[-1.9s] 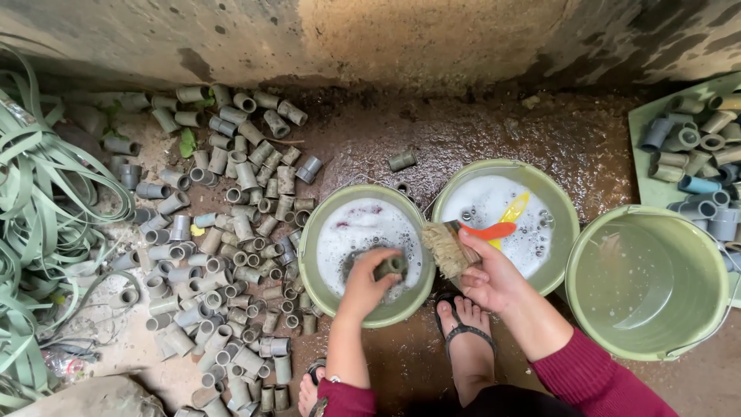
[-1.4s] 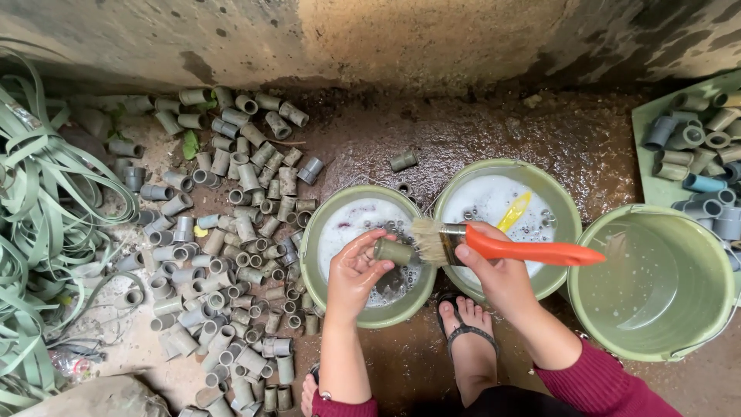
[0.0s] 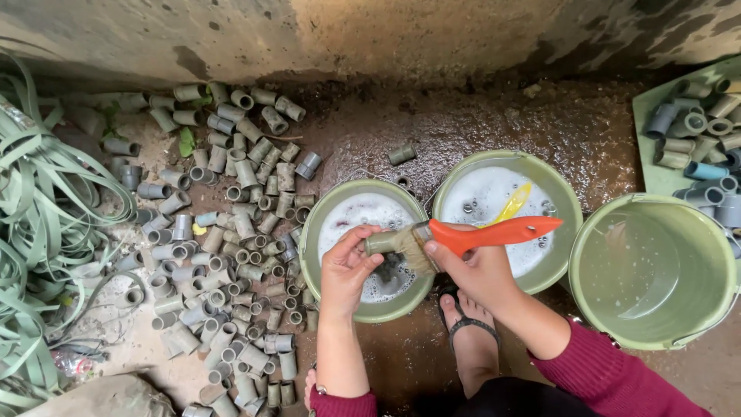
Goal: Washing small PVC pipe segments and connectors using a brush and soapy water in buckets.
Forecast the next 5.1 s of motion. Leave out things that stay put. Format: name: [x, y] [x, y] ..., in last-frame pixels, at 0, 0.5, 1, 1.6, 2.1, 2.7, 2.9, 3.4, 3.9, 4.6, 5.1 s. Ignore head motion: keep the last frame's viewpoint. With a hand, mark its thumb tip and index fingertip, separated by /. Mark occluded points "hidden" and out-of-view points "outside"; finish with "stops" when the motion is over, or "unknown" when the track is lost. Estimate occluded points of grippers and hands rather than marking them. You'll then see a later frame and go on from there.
orange-handled paintbrush: [469, 237] [530, 196] [513, 228] [455, 254] [455, 253] [459, 253] [453, 296] [436, 245] [460, 284] [450, 274] [469, 227]
gray PVC pipe connector: [383, 243] [465, 263] hidden hidden hidden hidden hidden hidden hidden hidden hidden
gray PVC pipe connector: hidden hidden hidden hidden [399, 263] [396, 269] [393, 277] [388, 258] [380, 260] [372, 259] [374, 257]
left hand: [382, 257]/[367, 232] [471, 277]/[464, 243] [388, 247]/[377, 221] [384, 286]/[375, 289] [412, 282]/[395, 277] [382, 241]/[406, 259] [387, 243]/[405, 264] [371, 239]/[386, 239] [370, 238]/[388, 232] [358, 235]/[370, 228] [398, 245]/[413, 233]
right hand: [427, 245]/[433, 224] [487, 196]/[504, 174] [465, 240]/[475, 213] [430, 266]/[430, 244] [435, 269]/[436, 248] [434, 266]/[430, 244] [430, 288]/[405, 274] [413, 250]/[419, 260] [429, 277]/[410, 263] [399, 279]/[394, 257] [432, 233]/[436, 225]

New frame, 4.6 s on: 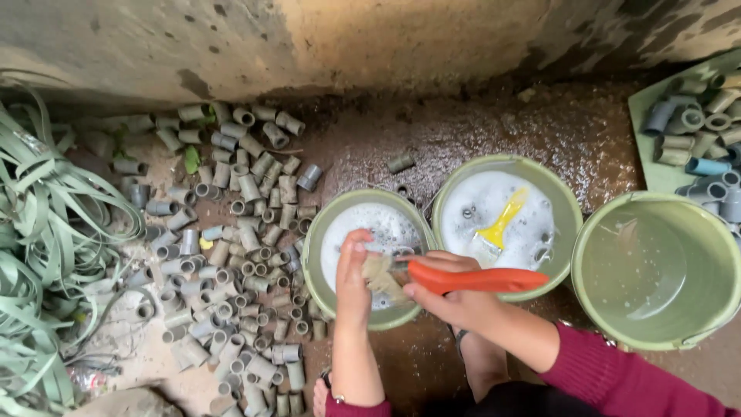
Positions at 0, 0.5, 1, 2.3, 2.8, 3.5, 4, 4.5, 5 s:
orange-handled paintbrush: [448, 279] [467, 232] [456, 261] [453, 277] [450, 297] [443, 253] [438, 277] [440, 272] [437, 254]
gray PVC pipe connector: [373, 266] [375, 265] [376, 263] [362, 266] [375, 280] [397, 257] [382, 242] [373, 240] [377, 246]
left hand: [358, 244]/[370, 237] [397, 252]/[412, 240] [360, 258]/[364, 250] [343, 257]/[338, 245] [368, 261]/[378, 248] [394, 271]/[400, 234] [367, 242]/[389, 226] [358, 240]/[375, 225] [377, 245]/[383, 231]
right hand: [399, 286]/[393, 265] [430, 239]/[435, 231] [421, 276]/[426, 257] [418, 284]/[415, 260] [423, 290]/[401, 286] [430, 243]/[422, 255] [411, 282]/[403, 261] [411, 281]/[411, 261] [398, 256]/[392, 229]

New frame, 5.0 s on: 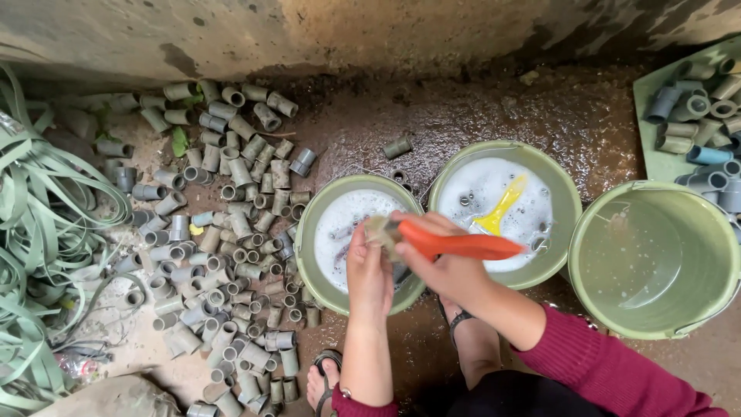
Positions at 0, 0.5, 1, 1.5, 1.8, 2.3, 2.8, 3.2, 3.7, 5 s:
orange-handled paintbrush: [435, 242] [439, 277] [457, 240] [446, 278] [449, 261] [486, 203] [461, 231] [453, 218] [505, 179] [473, 232]
gray PVC pipe connector: [373, 233] [378, 242] [389, 239] [392, 248] [393, 244] [389, 223] [408, 231] [414, 237] [406, 229] [369, 236]
left hand: [373, 232]/[379, 217] [361, 232]/[384, 229] [367, 235]/[390, 227] [367, 232]/[389, 237] [374, 229]/[395, 236] [395, 241]/[379, 217] [418, 246]/[402, 225] [418, 252]/[416, 229] [413, 245]/[395, 224] [344, 232]/[375, 227]
right hand: [395, 244]/[389, 216] [417, 263]/[402, 249] [417, 254]/[421, 233] [417, 265]/[404, 247] [411, 256]/[406, 243] [453, 205]/[454, 203] [422, 225]/[424, 213] [425, 230]/[425, 218] [461, 183]/[470, 171] [437, 244]/[442, 222]

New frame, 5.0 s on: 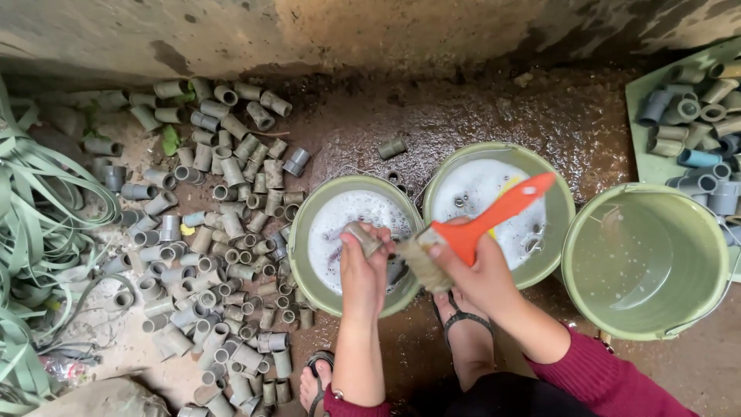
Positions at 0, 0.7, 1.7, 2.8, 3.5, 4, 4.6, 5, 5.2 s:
orange-handled paintbrush: [468, 235] [438, 260] [449, 305] [503, 226] [474, 236] [440, 268] [435, 278] stops
gray PVC pipe connector: [364, 239] [376, 254] [382, 262] [380, 243] [381, 233] [388, 225] hidden hidden hidden
maroon scrubbing cloth: [340, 239] [340, 239] [340, 239] hidden hidden hidden hidden [378, 233] [380, 224]
left hand: [338, 234]/[369, 230] [352, 242]/[385, 231] [362, 234]/[383, 230] [394, 244]/[384, 226] [381, 240]/[372, 216] [393, 234]/[376, 212] [346, 249]/[343, 234] [368, 233]/[359, 230] [359, 232]/[355, 214]
right hand: [432, 247]/[437, 224] [401, 267]/[411, 254] [423, 287]/[405, 280] [485, 220]/[476, 225] [431, 244]/[434, 213] [420, 282]/[435, 288] [419, 295]/[419, 280] stops

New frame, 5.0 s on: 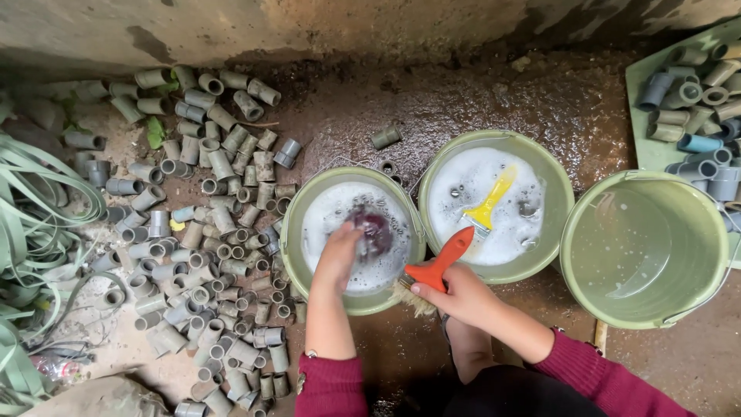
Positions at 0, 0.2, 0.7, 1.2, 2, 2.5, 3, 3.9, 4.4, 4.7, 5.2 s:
orange-handled paintbrush: [433, 271] [434, 268] [436, 266] [455, 248] [446, 194] [438, 214] [438, 243] [466, 227] [451, 224] [450, 229] [451, 223]
gray PVC pipe connector: hidden hidden hidden [377, 248] [396, 242] [376, 228] [363, 241] [389, 246] [378, 238] [378, 239] [387, 255]
maroon scrubbing cloth: [372, 233] [376, 221] [332, 223] stops
left hand: [363, 227]/[354, 224] [354, 226]/[350, 207] [365, 261]/[365, 247] [402, 260]/[393, 236] [402, 255]/[390, 235] [382, 240]/[372, 222] [356, 236]/[375, 219] [375, 246]/[391, 227] [369, 241]/[376, 217] [362, 237]/[387, 223] [354, 238]/[387, 250]
right hand: [416, 287]/[414, 271] [419, 286]/[417, 273] [418, 284]/[416, 267] [418, 257]/[424, 228] [419, 209]/[420, 204] [407, 226]/[410, 211] [386, 251]/[392, 222] [401, 219]/[413, 223] [407, 235]/[418, 229] [413, 238]/[427, 227] [414, 232]/[420, 227]

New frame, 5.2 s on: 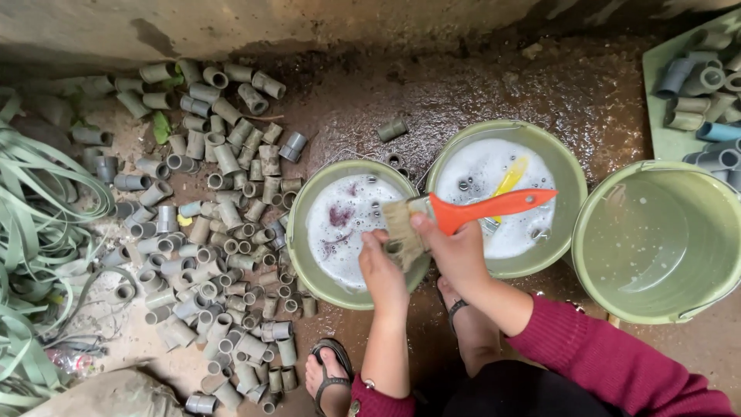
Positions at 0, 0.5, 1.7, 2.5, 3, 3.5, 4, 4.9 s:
orange-handled paintbrush: [459, 215] [444, 240] [448, 253] [429, 263] [437, 266] [457, 283] [436, 251] [446, 264]
gray PVC pipe connector: [394, 248] [374, 259] [380, 246] [356, 257] [367, 261] [384, 266] [378, 263] [371, 254]
left hand: [361, 231]/[394, 244] [330, 247]/[378, 257] [351, 244]/[382, 241] [313, 255]/[350, 252] [316, 252]/[365, 260] [347, 235]/[394, 261] [334, 248]/[370, 257] [326, 214]/[384, 233]
right hand: [421, 225]/[427, 220] [400, 256]/[412, 247] [400, 256]/[406, 251] [382, 279]/[393, 255] [396, 274]/[401, 268] [426, 270]/[408, 262] [400, 276]/[396, 260] [424, 236]/[422, 227]

